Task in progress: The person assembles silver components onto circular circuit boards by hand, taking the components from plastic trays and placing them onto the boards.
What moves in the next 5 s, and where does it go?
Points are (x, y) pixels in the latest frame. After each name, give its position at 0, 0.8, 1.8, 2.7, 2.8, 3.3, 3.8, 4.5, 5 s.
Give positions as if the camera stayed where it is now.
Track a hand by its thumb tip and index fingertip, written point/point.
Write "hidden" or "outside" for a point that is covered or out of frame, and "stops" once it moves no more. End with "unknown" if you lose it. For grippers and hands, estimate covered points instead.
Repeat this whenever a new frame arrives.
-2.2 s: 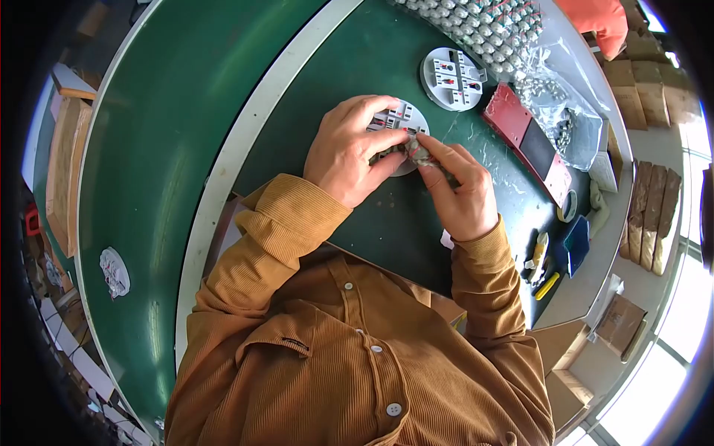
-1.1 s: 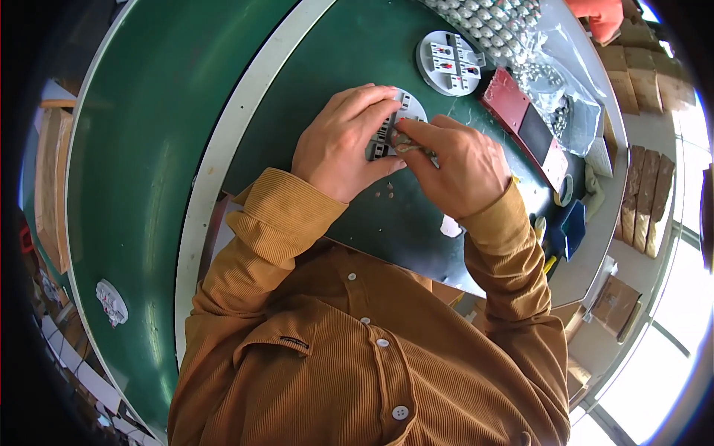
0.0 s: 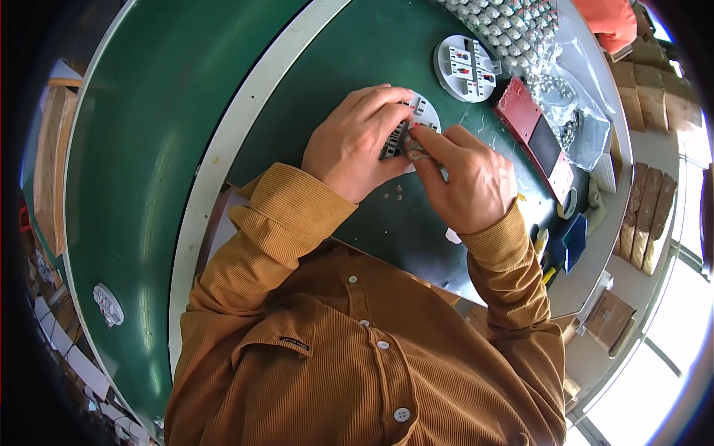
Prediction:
round grey circuit board: (406, 128) (565, 203) (534, 97) (543, 141) (548, 143) (581, 149) (625, 165) (617, 162) (604, 158)
round grey circuit board: hidden outside outside outside (398, 20) stops
crumpled glue tube with yellow tip: (430, 161) (512, 181) stops
left hand: (391, 152)/(406, 120) (446, 236)/(464, 124) (434, 159)/(445, 138) (311, 18)/outside (389, 58)/outside (453, 105)/(439, 75) (415, 128)/(417, 118) (411, 132)/(414, 121) (420, 132)/(423, 123)
right hand: (429, 156)/(419, 132) (501, 191)/(482, 102) (492, 127)/(431, 96) (517, 170)/(499, 143) (524, 168)/(505, 141) (524, 162)/(492, 134) (504, 162)/(469, 142) stops

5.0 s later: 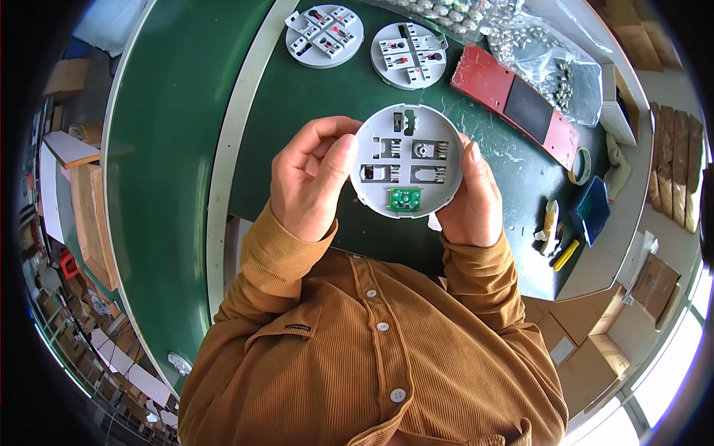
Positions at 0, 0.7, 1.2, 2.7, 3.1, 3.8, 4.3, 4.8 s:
round grey circuit board: (406, 161) (433, 176) (423, 179) (120, 240) stops
round grey circuit board: (325, 36) (325, 36) (325, 36) (319, 37) (330, 142) (329, 167) (325, 169) (327, 163)
small silver motor with wires: hidden hidden hidden hidden hidden (359, 94) (360, 130) (313, 178)
left hand: (350, 146)/(358, 133) (387, 208)/(390, 154) (386, 204)/(366, 128) (292, 33)/(293, 19) (296, 147)/(297, 135) (302, 183)/(300, 159) (332, 200)/(305, 133) (338, 195)/(302, 133)
right hand: (469, 148)/(428, 132) (485, 149)/(442, 110) (487, 160)/(465, 106) (387, 167)/(385, 137) outside (380, 103)/(368, 79) (362, 141)/(352, 113) (333, 186)/(311, 159)

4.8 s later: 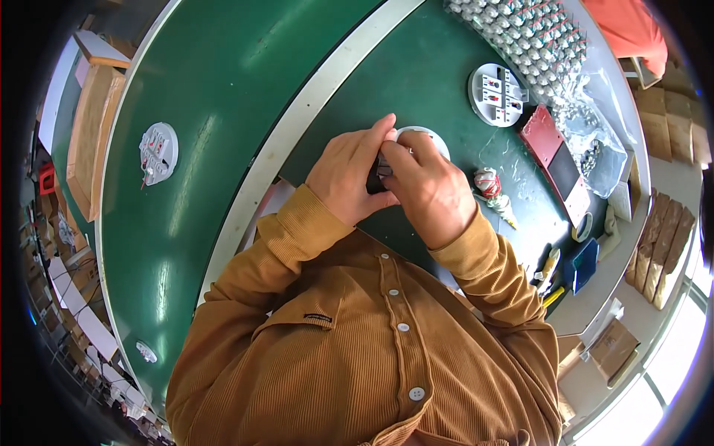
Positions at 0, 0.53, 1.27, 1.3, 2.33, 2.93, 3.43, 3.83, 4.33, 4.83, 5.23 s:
round grey circuit board: (415, 162) (438, 161) (438, 161) (438, 161) (438, 161) (426, 152) (425, 155) (429, 162) (430, 159) (427, 164) (438, 155)
crumpled glue tube with yellow tip: (494, 195) (494, 195) (494, 195) (494, 195) hidden (425, 176) (424, 173) (477, 183) (452, 186) (462, 186) (505, 196)
small silver motor with wires: (383, 169) (378, 173) (409, 166) (409, 165) (404, 166) (401, 165) (393, 156) hidden hidden hidden (410, 154)
left hand: (394, 192)/(392, 124) (373, 182)/(382, 167) (405, 175)/(409, 161) (403, 175)/(407, 161) (398, 173)/(401, 159) (394, 170)/(404, 156) (390, 175)/(400, 151) (426, 171)/(436, 151) (422, 183)/(433, 156) (419, 183)/(433, 156) (416, 187)/(432, 135)
right hand: (399, 183)/(391, 152) (580, 166)/(583, 158) (575, 123)/(580, 116) (574, 123)/(579, 116) (451, 192)/(457, 170) (427, 191)/(423, 160) (426, 183)/(417, 154) (467, 187)/(471, 160) (448, 188)/(444, 166) (456, 189)/(457, 165) (473, 192)/(510, 154)

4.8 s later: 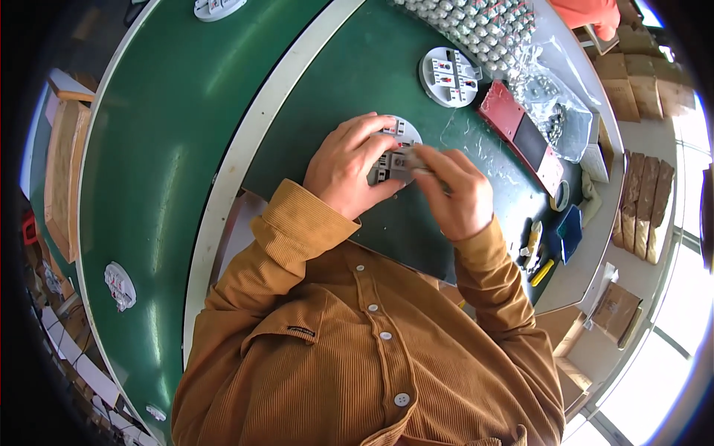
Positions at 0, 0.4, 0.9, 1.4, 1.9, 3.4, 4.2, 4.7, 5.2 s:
round grey circuit board: (389, 152) (392, 139) (461, 172) (458, 172) (423, 152) (400, 124) hidden hidden (410, 129)
round grey circuit board: (220, 6) (220, 6) (220, 6) (220, 6) (220, 6) (321, 41) (336, 47) stops
crumpled glue tube with yellow tip: (431, 172) (483, 178) stops
small silver motor with wires: hidden (372, 147) (424, 171) (415, 170) (407, 169) (335, 117) hidden hidden (334, 117)
left hand: (386, 176)/(396, 145) (384, 180)/(391, 124) (423, 206)/(429, 151) (447, 189)/(446, 179) (412, 192)/(406, 137) (331, 55)/(300, 20) (343, 65)/(315, 27) (344, 67)/(318, 28) (342, 58)/(313, 19)
right hand: (425, 176)/(421, 152) (442, 174)/(474, 130) (470, 257)/(482, 106) (465, 230)/(477, 118) (481, 145)/(423, 111) (428, 144)/(405, 119) unknown

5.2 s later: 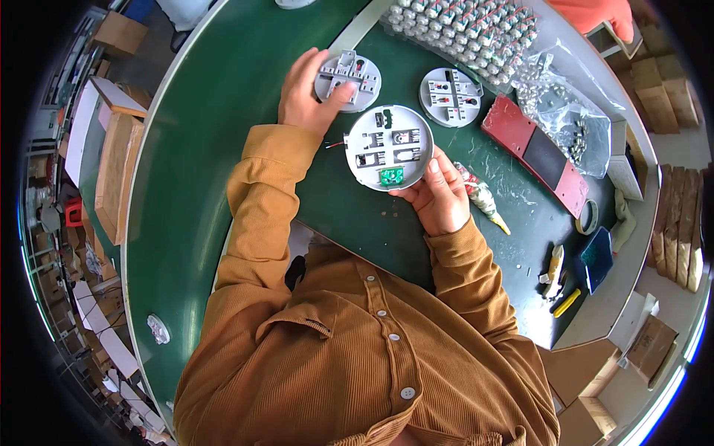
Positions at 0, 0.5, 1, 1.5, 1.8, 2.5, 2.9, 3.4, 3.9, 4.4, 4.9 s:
round grey circuit board: (389, 147) (231, 122) (162, 153) stops
round grey circuit board: (347, 81) (348, 82) (348, 82) (376, 114) (382, 122) (382, 122) (390, 148) (398, 156) (403, 154) (397, 157) (400, 164)
round grey circuit board: (295, 2) (295, 2) (295, 2) (295, 2) (295, 2) (377, 57) (379, 65) stops
left hand: (351, 90)/(326, 57) (253, 129)/(245, 107) (321, 63)/(317, 43) (345, 107)/(348, 97) (316, 50)/(283, 27) (390, 82)/(371, 39) (388, 160)/(388, 133) (393, 196)/(392, 130) (392, 196)/(390, 130) stops
right hand: (431, 164)/(414, 141) (410, 173)/(397, 142) (401, 182)/(388, 157) (408, 179)/(394, 159) (420, 186)/(404, 164) (399, 193)/(384, 172) (554, 126)/(556, 123) (553, 125)/(553, 118) (417, 173)/(414, 163) (406, 178)/(401, 165) (482, 54)/(501, 48)

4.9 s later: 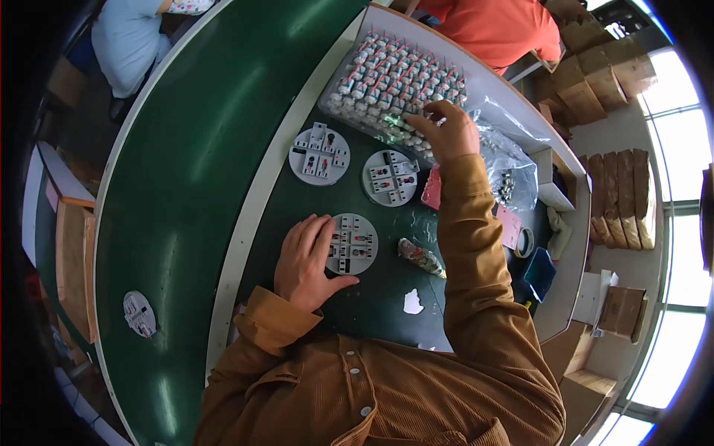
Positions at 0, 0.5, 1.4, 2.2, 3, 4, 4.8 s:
round grey circuit board: (349, 244) (348, 239) (353, 238) (351, 236) (355, 230) (354, 232) (338, 220)
crumpled glue tube with yellow tip: (422, 258) (422, 258) (422, 258) (349, 254) (396, 246) (403, 245) (441, 256)
small silver motor with wires: (430, 117) (364, 225) (335, 251) (329, 250) hidden hidden (322, 232)
left hand: (346, 274)/(334, 220) (343, 269)/(326, 209) (335, 259)/(334, 239) (329, 263)/(333, 229) (359, 245)/(361, 235) (355, 256)/(356, 225) (346, 252)/(328, 210)
right hand: (413, 121)/(430, 109) (379, 231)/(368, 210) (421, 269)/(427, 244) (361, 260)/(342, 237) (392, 253)/(388, 232) (396, 257)/(392, 233) (380, 242)/(377, 208)

